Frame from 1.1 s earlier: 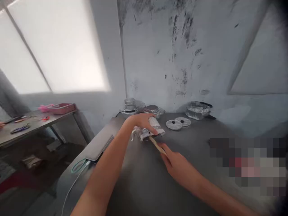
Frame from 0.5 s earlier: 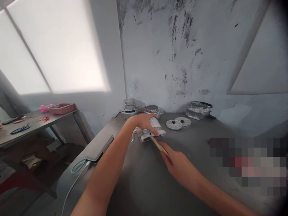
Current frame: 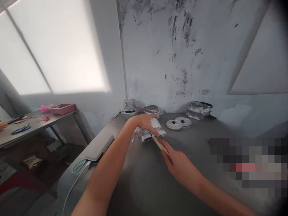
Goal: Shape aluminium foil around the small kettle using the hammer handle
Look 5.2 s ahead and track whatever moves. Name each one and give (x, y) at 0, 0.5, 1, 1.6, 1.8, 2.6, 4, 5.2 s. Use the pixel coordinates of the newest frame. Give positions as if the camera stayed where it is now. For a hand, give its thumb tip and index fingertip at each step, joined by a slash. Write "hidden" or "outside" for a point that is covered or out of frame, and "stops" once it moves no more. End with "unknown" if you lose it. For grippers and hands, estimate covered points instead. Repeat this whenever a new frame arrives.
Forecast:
wooden hammer handle: (166, 151) (166, 152) (168, 164) (168, 161) (167, 162) (167, 162) (162, 153) (161, 150)
right hand: (164, 152)/(158, 143) (164, 151)/(159, 149) (158, 155)/(164, 166) (155, 148)/(161, 158) (155, 150)/(162, 161) (155, 148)/(159, 159) (160, 153)/(152, 139) (161, 151)/(155, 136)

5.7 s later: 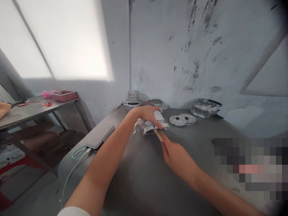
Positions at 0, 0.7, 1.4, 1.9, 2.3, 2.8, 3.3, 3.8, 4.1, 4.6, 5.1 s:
right hand: (164, 144)/(159, 130) (164, 148)/(157, 133) (164, 144)/(157, 130) (165, 142)/(158, 129) (164, 143)/(159, 131) (164, 142)/(162, 143) (166, 141)/(164, 145) stops

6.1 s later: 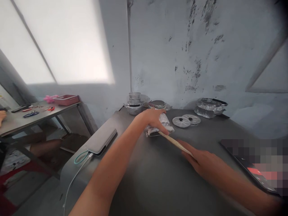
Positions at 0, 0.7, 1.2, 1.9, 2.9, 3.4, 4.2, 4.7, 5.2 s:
right hand: (184, 152)/(178, 146) (187, 152)/(186, 144) (186, 150)/(183, 142) (186, 151)/(183, 143) (186, 151)/(182, 141) (186, 151)/(181, 141) (186, 151)/(181, 140) (185, 151)/(180, 142) (185, 152)/(180, 143)

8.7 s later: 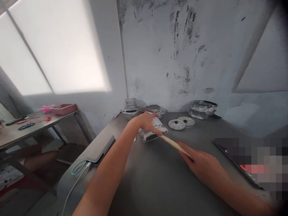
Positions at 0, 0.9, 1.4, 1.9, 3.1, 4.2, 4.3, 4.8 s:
wooden hammer handle: (178, 148) (172, 153) (170, 154) (170, 154) (167, 155) (169, 153) (168, 155) (168, 155)
right hand: (182, 153)/(176, 145) (179, 161)/(176, 158) (170, 158)/(172, 162) (171, 157)/(172, 166) (170, 159)/(174, 170) (170, 157)/(171, 165) (170, 159)/(171, 167) (170, 159)/(172, 167)

